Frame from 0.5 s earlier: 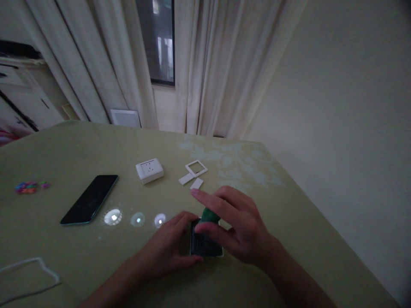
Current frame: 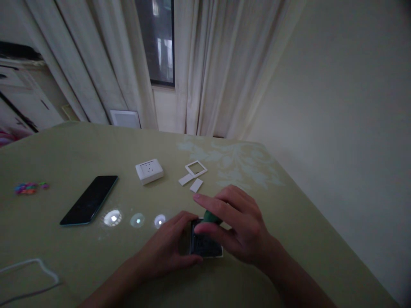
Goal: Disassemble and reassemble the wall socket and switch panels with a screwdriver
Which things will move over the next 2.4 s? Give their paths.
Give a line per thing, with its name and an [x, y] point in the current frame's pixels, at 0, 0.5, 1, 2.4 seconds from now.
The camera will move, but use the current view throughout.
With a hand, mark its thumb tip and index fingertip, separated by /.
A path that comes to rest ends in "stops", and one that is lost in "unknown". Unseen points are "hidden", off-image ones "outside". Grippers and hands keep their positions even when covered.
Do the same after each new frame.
green-handled screwdriver: [210, 218] [208, 222] [199, 223] [213, 214]
right hand: [204, 222]/[193, 193] [200, 228]/[190, 198] [202, 230]/[191, 205] [225, 209]/[215, 191]

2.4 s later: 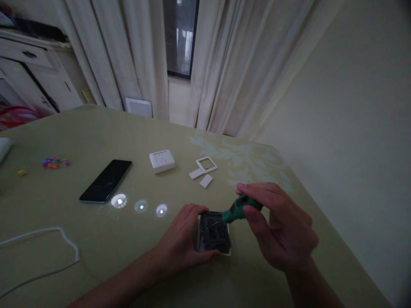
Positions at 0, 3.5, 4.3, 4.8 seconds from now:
left hand: [212, 251]/[210, 214] [202, 254]/[206, 212] [205, 251]/[209, 215] [206, 258]/[210, 218]
right hand: [244, 208]/[240, 189] [220, 218]/[215, 190] [223, 215]/[219, 185] [218, 218]/[214, 193]

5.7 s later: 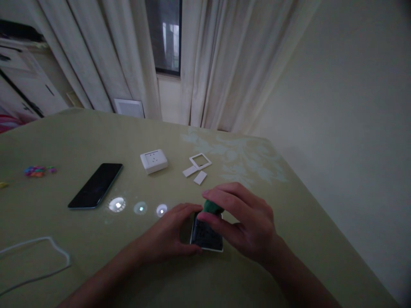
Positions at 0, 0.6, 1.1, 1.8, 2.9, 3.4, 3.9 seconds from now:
right hand: [202, 217]/[201, 198] [211, 212]/[201, 186] [210, 214]/[202, 187] [210, 219]/[198, 189] [211, 214]/[205, 192] [214, 220]/[198, 192] [214, 216]/[201, 185]

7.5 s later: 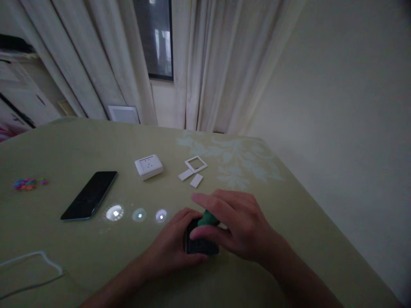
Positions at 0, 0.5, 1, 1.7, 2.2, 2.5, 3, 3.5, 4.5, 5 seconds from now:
green-handled screwdriver: [207, 219] [199, 216] [199, 219] [199, 217] [198, 222] [201, 210] [199, 211] [213, 213] [243, 205] [239, 207]
left hand: [206, 256]/[207, 223] [206, 254]/[207, 226] [205, 255]/[207, 222] [205, 254]/[205, 227] [204, 253]/[207, 221] [204, 253]/[207, 220] [204, 251]/[205, 221] [205, 252]/[207, 218] [198, 169]/[197, 164] [203, 169]/[202, 164]
right hand: [198, 226]/[192, 199] [204, 225]/[184, 199] [203, 224]/[188, 209] [201, 225]/[187, 198] [198, 232]/[188, 206] [209, 217]/[194, 192] [204, 218]/[190, 189] [213, 214]/[216, 195] [264, 190]/[260, 194] [260, 191]/[255, 195]

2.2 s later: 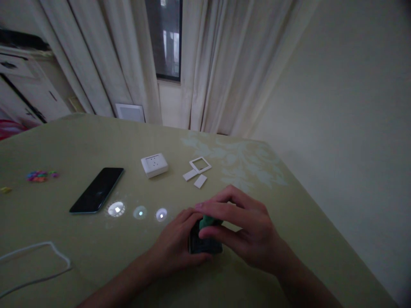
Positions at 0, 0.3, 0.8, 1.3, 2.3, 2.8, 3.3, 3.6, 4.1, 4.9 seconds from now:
green-handled screwdriver: [206, 222] [209, 210] [207, 211] [220, 214] [247, 208] [243, 210] [249, 208] stops
left hand: [206, 254]/[211, 222] [206, 254]/[210, 221] [206, 252]/[208, 221] [207, 253]/[210, 219] [202, 170]/[201, 165] [207, 170]/[206, 165] [210, 210]/[214, 210] [213, 223]/[215, 228] [218, 226]/[220, 230] [215, 232]/[220, 238]
right hand: [205, 232]/[196, 206] [216, 218]/[203, 192] [211, 218]/[199, 189] [220, 215]/[223, 196] [269, 195]/[264, 198] [265, 195]/[259, 199] [270, 194]/[265, 198] stops

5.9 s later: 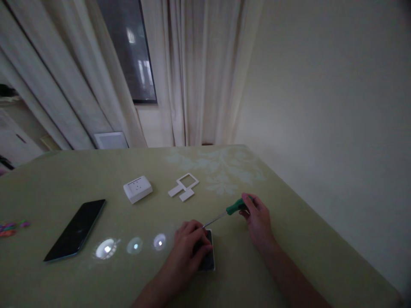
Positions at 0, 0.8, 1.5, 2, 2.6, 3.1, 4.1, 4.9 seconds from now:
green-handled screwdriver: [229, 210] [233, 207] [202, 195] [202, 196] [195, 202] [196, 201] [194, 201] [198, 201]
square switch box with dark inner panel: [202, 251] [204, 255] [190, 233] stops
left hand: [207, 242]/[209, 249] [210, 285]/[213, 233] [192, 248]/[194, 215] stops
right hand: [243, 194]/[243, 197] [248, 192]/[248, 194] [197, 193]/[193, 172] [195, 195]/[193, 174] [192, 208]/[182, 188] [195, 205]/[183, 184] [196, 202]/[183, 183] [194, 205]/[186, 183]

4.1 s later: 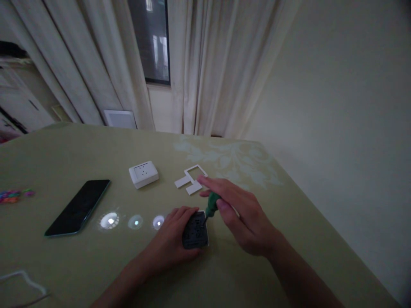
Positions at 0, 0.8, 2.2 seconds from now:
green-handled screwdriver: [211, 205] [216, 205] [222, 211]

